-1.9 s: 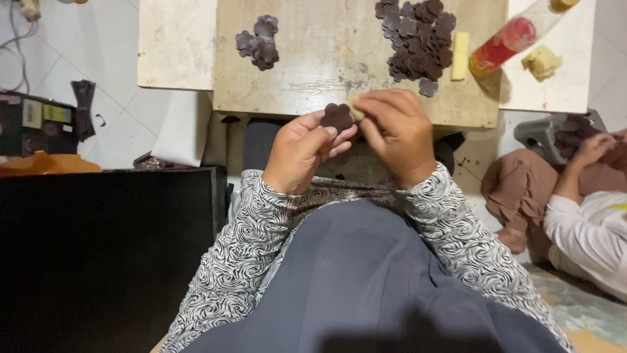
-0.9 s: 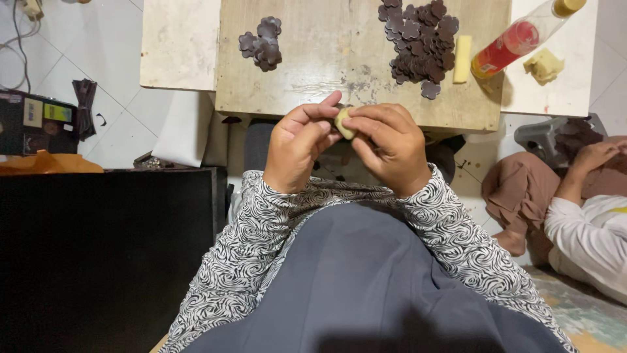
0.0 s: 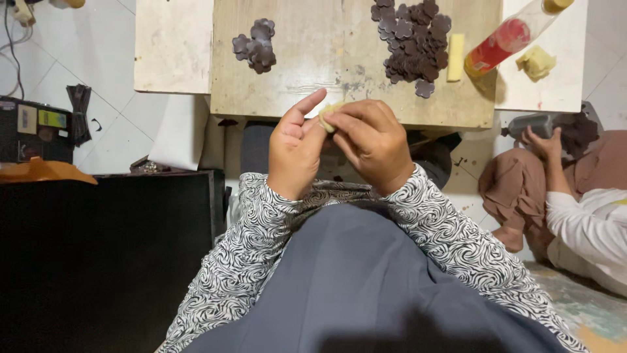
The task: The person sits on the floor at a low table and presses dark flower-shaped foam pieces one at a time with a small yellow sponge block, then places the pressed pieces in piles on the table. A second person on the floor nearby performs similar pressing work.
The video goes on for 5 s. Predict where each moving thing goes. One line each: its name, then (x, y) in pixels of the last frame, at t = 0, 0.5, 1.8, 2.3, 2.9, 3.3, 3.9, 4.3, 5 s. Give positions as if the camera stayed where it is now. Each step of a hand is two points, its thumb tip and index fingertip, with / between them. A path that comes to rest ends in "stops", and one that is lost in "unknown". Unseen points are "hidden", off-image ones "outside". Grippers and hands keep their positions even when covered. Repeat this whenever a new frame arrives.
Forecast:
small yellow sponge: (328, 116) (327, 118) (337, 118) (334, 126) (348, 111) (333, 120) (360, 107) (347, 112) (363, 99)
left hand: (324, 119)/(324, 90) (320, 117)/(312, 82) (322, 116)/(310, 84) (322, 116)/(311, 85) (314, 113)/(301, 85) (320, 118)/(307, 87) (317, 116)/(301, 85) (318, 118)/(300, 82) (328, 121)/(325, 107)
right hand: (339, 131)/(334, 116) (339, 135)/(332, 116) (342, 129)/(340, 116) (336, 143)/(332, 131) (347, 129)/(343, 118) (339, 137)/(334, 127) (368, 117)/(365, 102) (355, 121)/(350, 106) (369, 105)/(369, 89)

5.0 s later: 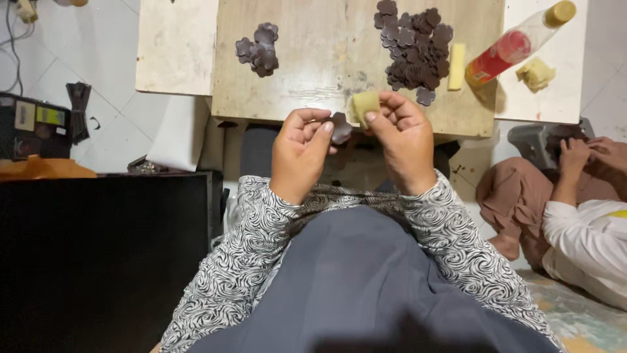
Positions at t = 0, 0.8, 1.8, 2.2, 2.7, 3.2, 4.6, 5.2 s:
small yellow sponge: (364, 106) (345, 114) (350, 111) (350, 109) (353, 109) (346, 118) (348, 109) (322, 134)
dark brown flower piece: (338, 127) (328, 123) (331, 131) (332, 132) (327, 124) (326, 121) (336, 133) (322, 118)
left hand: (329, 126)/(327, 113) (329, 128)/(340, 110) (328, 138)/(338, 121) (327, 138)/(339, 122) (321, 132)/(334, 112) (320, 125)/(335, 105) (325, 141)/(339, 121) (312, 128)/(326, 104)
right hand: (370, 112)/(370, 96) (354, 131)/(355, 118) (361, 113)/(354, 99) (359, 112)/(355, 101) (362, 112)/(360, 98) (361, 126)/(359, 112) (356, 118)/(354, 102) (337, 150)/(336, 134)

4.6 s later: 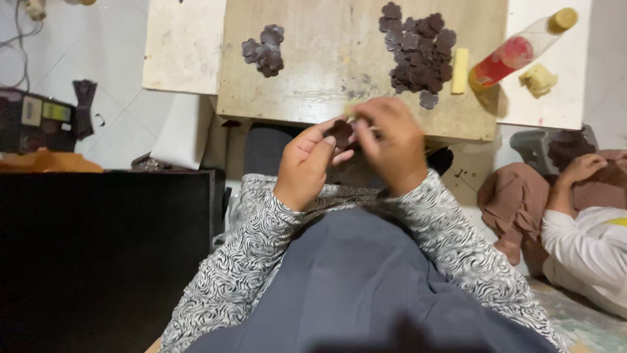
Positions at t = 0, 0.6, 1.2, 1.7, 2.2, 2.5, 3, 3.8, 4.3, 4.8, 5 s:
small yellow sponge: (352, 110) (325, 134) (347, 109) (340, 122) (323, 140) (331, 126) (341, 138) (355, 125) (370, 127) (398, 158) (399, 160)
dark brown flower piece: (339, 133) (325, 119) (329, 130) (327, 126) (325, 122) hidden hidden (340, 137) (338, 134) (267, 57) (267, 56)
left hand: (328, 141)/(342, 122) (315, 128)/(330, 105) (319, 139)/(334, 123) (323, 131)/(336, 108) (315, 130)/(334, 110) (328, 138)/(345, 122) (333, 148)/(323, 113) (329, 140)/(338, 127) (326, 137)/(333, 131) (271, 60)/(259, 54) (285, 80)/(240, 59)
right hand: (359, 119)/(357, 103) (340, 150)/(340, 135) (356, 119)/(353, 105) (354, 132)/(355, 118) (332, 153)/(333, 139) (345, 138)/(344, 124) (347, 145)/(342, 134) (360, 127)/(353, 112) (373, 133)/(372, 121) (398, 155)/(397, 149) (398, 155)/(396, 148)

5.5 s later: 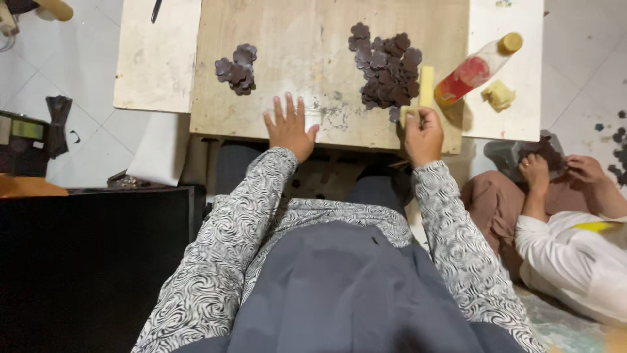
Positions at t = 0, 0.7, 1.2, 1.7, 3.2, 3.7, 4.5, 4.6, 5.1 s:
dark brown flower piece: hidden hidden hidden (352, 70) (334, 104) stops
left hand: (321, 124)/(302, 91) (354, 86)/(335, 65) (379, 62)/(368, 47) (350, 67)/(345, 68) (337, 105)/(337, 89) (336, 104)/(336, 88) (341, 105)/(341, 88) stops

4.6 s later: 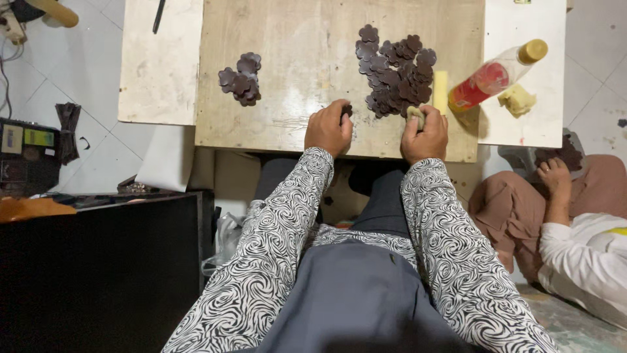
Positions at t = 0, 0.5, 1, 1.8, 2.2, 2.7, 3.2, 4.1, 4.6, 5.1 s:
small yellow sponge: (415, 116) (413, 117) (412, 116) (539, 36) (528, 51) (546, 54) hidden hidden hidden hidden
plastic bottle with red label and yellow cap: (493, 76) (493, 76) (493, 76) (493, 76) (485, 80) (492, 84) (554, 46) (553, 70) (545, 71) (526, 74)
right hand: (413, 109)/(422, 96) (408, 111)/(420, 97) (408, 108)/(419, 99) (544, 48)/(552, 20) (514, 54)/(541, 29) (543, 47)/(562, 20) (535, 73)/(529, 60) (514, 92)/(511, 74) (520, 99)/(513, 84) (532, 98)/(521, 91)

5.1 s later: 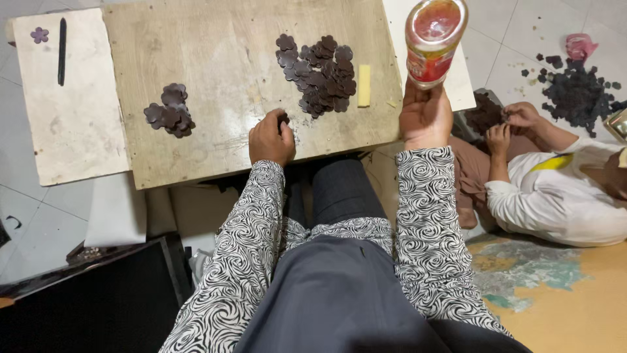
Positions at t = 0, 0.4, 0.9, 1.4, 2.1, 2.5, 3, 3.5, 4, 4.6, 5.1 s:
small yellow sponge: hidden hidden hidden (466, 36) (425, 45) (425, 53) (463, 54) (373, 119) (319, 139) (267, 157) (258, 169)
dark brown flower piece: (283, 120) (282, 119) (284, 119) (284, 119) (284, 120) (283, 120) (283, 120) (268, 124) (293, 140) (277, 145) (263, 149)
plastic bottle with red label and yellow cap: (432, 47) (449, 46) (415, 62) (425, 64) (405, 68) (406, 74) stops
left hand: (285, 117)/(283, 103) (285, 118)/(283, 104) (286, 118)/(283, 105) (287, 118)/(284, 104) (287, 117)/(285, 104) (287, 117)/(285, 104) (288, 115)/(285, 101) (274, 114)/(265, 107) (286, 146)/(290, 127) (273, 163)/(281, 137) (254, 161)/(269, 135)
right hand: (444, 67)/(433, 63) (454, 70)/(442, 60) (477, 65)/(469, 59) (463, 34)/(475, 10) (429, 48)/(430, 27) (427, 57)/(427, 35) (456, 47)/(476, 27) (381, 119)/(374, 109) (328, 151)/(328, 131) (292, 171)/(276, 160) (279, 178)/(268, 172)

